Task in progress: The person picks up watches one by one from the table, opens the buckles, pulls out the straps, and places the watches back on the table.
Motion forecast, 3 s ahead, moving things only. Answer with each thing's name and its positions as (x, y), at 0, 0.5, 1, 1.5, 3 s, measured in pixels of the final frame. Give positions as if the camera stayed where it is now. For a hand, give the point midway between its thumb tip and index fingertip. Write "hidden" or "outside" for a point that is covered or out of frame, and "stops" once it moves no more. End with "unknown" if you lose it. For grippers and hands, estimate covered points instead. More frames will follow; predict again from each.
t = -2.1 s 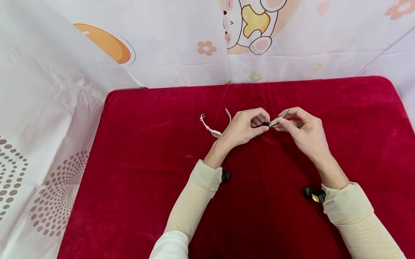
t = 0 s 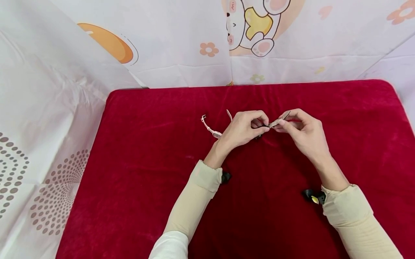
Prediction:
black strap wristwatch: (267, 127) (264, 135) stops
right hand: (281, 122) (281, 120) (276, 120) (272, 125) (269, 129)

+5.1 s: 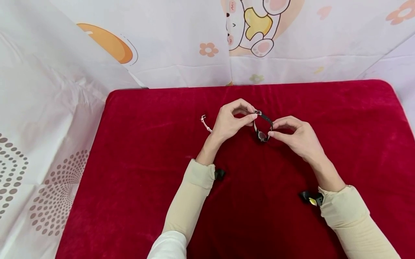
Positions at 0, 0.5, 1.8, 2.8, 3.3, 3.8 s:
left hand: (255, 114) (251, 113) (249, 122) (251, 122) (253, 123) (257, 123)
right hand: (271, 129) (276, 129) (284, 131) (286, 122) (283, 125) (284, 127)

